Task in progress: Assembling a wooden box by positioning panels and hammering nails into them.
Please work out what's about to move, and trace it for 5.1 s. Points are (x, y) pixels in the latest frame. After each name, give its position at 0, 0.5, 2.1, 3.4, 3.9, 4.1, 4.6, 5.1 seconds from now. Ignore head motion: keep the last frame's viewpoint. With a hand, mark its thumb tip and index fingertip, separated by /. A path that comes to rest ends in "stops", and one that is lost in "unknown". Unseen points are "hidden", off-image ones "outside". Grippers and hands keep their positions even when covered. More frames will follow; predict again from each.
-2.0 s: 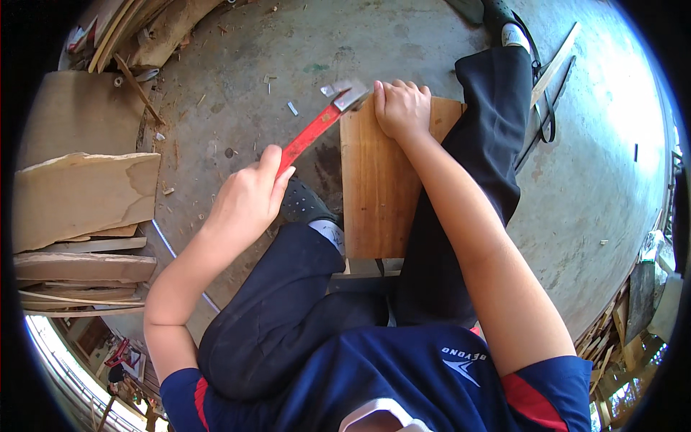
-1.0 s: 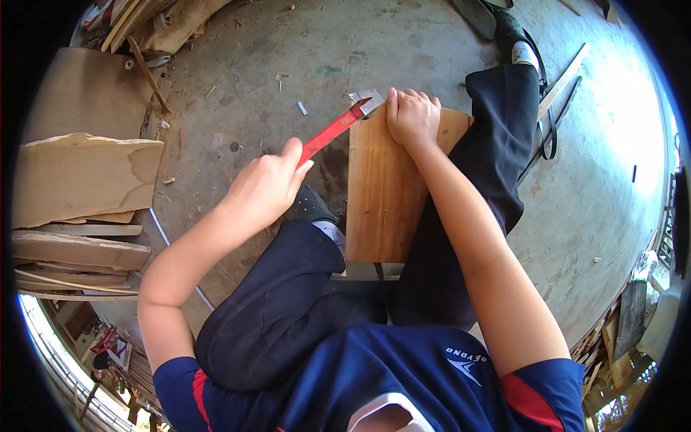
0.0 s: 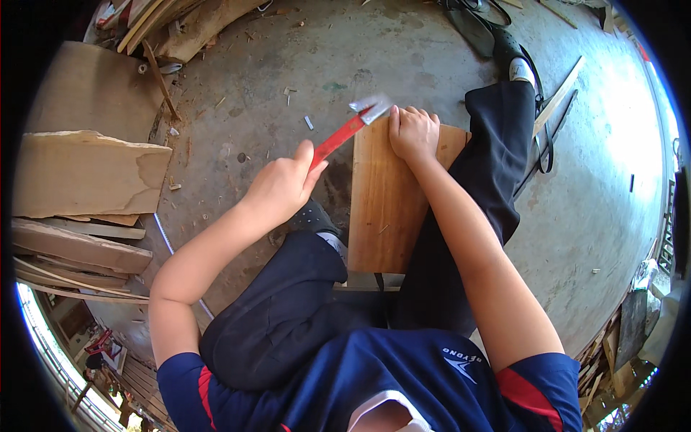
red-handled claw hammer: (335, 141) (332, 149) (328, 139) (324, 157) (320, 150) (320, 163) (323, 165) (284, 176)
left hand: (320, 163)/(302, 156) (316, 176)/(297, 165) (320, 165)/(301, 158) (319, 175)/(302, 169) (316, 172)/(301, 165) (320, 178)/(304, 170) (319, 178)/(303, 177) (288, 181)/(278, 182)

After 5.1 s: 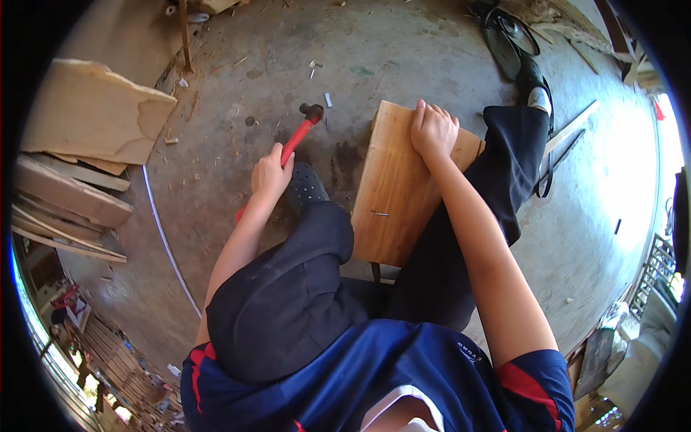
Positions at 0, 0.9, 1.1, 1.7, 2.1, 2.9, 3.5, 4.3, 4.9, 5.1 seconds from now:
red-handled claw hammer: (289, 148) (347, 152) stops
wooden box: (404, 186) (404, 186) (404, 186) (407, 182) (416, 190) (412, 185) (412, 190) (427, 195) stops
small metal nail: hidden hidden hidden hidden hidden (317, 115) (371, 119) (460, 136) stops
left hand: (292, 154)/(282, 153) (384, 127)/(391, 108) (383, 128)/(391, 110) (381, 129)/(390, 111) (370, 120)/(375, 111) (322, 116)/(315, 112) (365, 85)/(367, 84) (462, 137)/(461, 134) stops
right hand: (420, 102)/(421, 117) (421, 103)/(425, 117) (419, 103)/(423, 117) (414, 102)/(421, 115) (472, 124)/(477, 134) (459, 132)/(459, 139) (482, 144)/(459, 151) (465, 146)/(452, 143) (462, 150)/(451, 146) (463, 146)/(454, 140)

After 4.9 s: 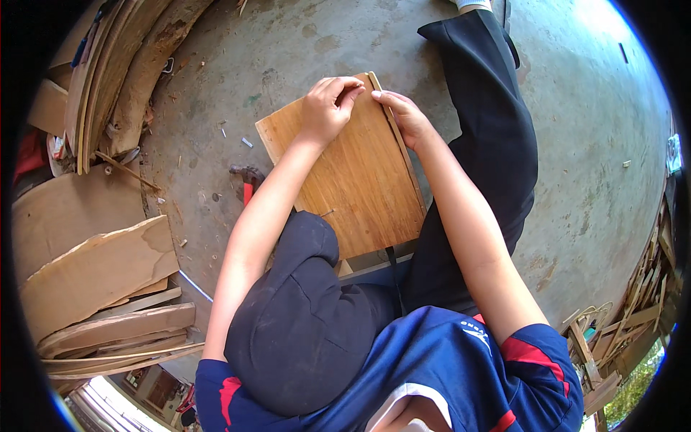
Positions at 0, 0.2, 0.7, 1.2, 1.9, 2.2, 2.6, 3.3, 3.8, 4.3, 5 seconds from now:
red-handled claw hammer: (248, 194) (248, 194) (248, 194) (248, 194) (248, 194) (248, 194) (248, 194) (248, 194) (252, 202) (253, 205) (220, 198)
small metal nail: (360, 87) (359, 88) (363, 85) (362, 86) (358, 82) (356, 85) (354, 88) (359, 81) (365, 83) (374, 76) (374, 75)
left hand: (359, 88)/(357, 83) (361, 87)/(357, 83) (364, 86)/(358, 81) (361, 88)/(358, 82) (357, 83)/(352, 78) (354, 72)/(348, 72) (348, 87)/(357, 81) (357, 89)/(361, 80) (264, 128)/(258, 119) (260, 205)/(245, 202) (230, 204)/(224, 203)
right hand: (374, 92)/(367, 96) (372, 88)/(365, 88) (365, 82)/(356, 81) (380, 80)/(382, 65) (373, 84)/(378, 73) (376, 78)/(365, 90) (368, 79)/(360, 97) (363, 88)/(365, 80) (368, 87)/(370, 82) (376, 82)/(377, 76) (376, 80)/(378, 74)

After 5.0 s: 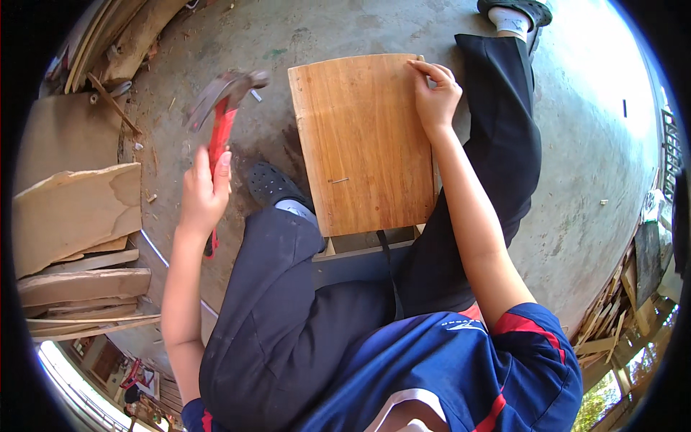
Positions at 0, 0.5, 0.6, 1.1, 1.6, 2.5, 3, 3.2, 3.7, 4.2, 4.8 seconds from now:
red-handled claw hammer: (218, 146) (376, 83) (379, 81) (372, 79) stops
left hand: (229, 154)/(221, 153) (358, 105)/(346, 91) (363, 104)/(347, 93) (362, 100)/(343, 90) (363, 101)/(345, 91) (363, 100)/(344, 90) (362, 102)/(343, 96) (365, 101)/(344, 95) stops

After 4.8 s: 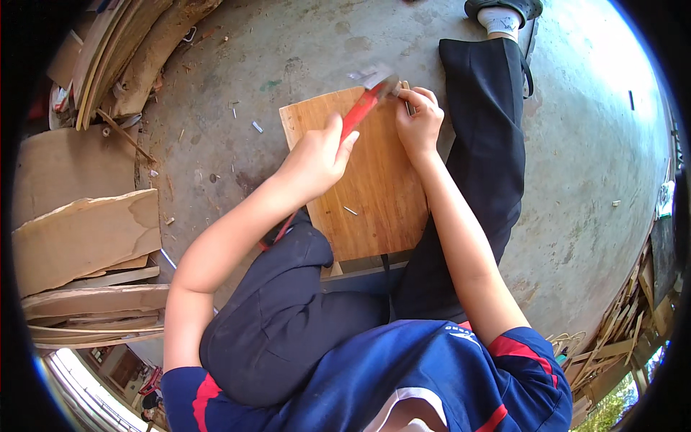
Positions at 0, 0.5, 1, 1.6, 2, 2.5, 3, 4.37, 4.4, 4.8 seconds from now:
red-handled claw hammer: (350, 122) (342, 116) (346, 120) (346, 123) (341, 118) (339, 121) (339, 115) (340, 122) (344, 123) (336, 123)
right hand: (400, 99)/(397, 93) (399, 99)/(398, 93) (399, 99)/(400, 93) (400, 98)/(400, 92) (378, 120)/(424, 96) (368, 125)/(413, 120) (367, 124)/(412, 121) (367, 124)/(411, 122) (368, 124)/(411, 121) (388, 100)/(396, 87)

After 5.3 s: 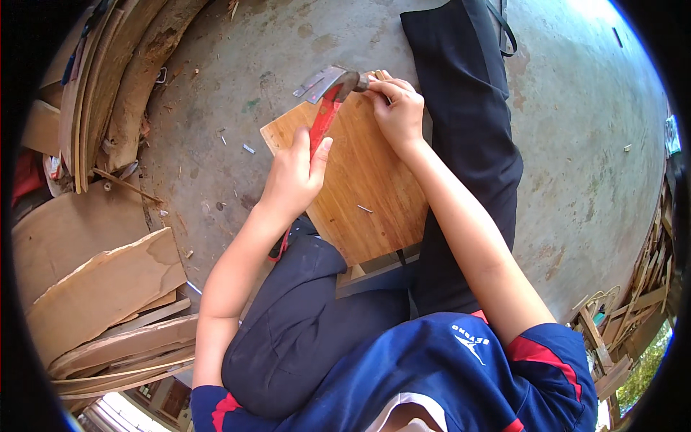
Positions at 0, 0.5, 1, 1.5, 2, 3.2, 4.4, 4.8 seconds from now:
red-handled claw hammer: (320, 130) (324, 132) (321, 130) (329, 127) (331, 127) (332, 126) (333, 125) (324, 125)

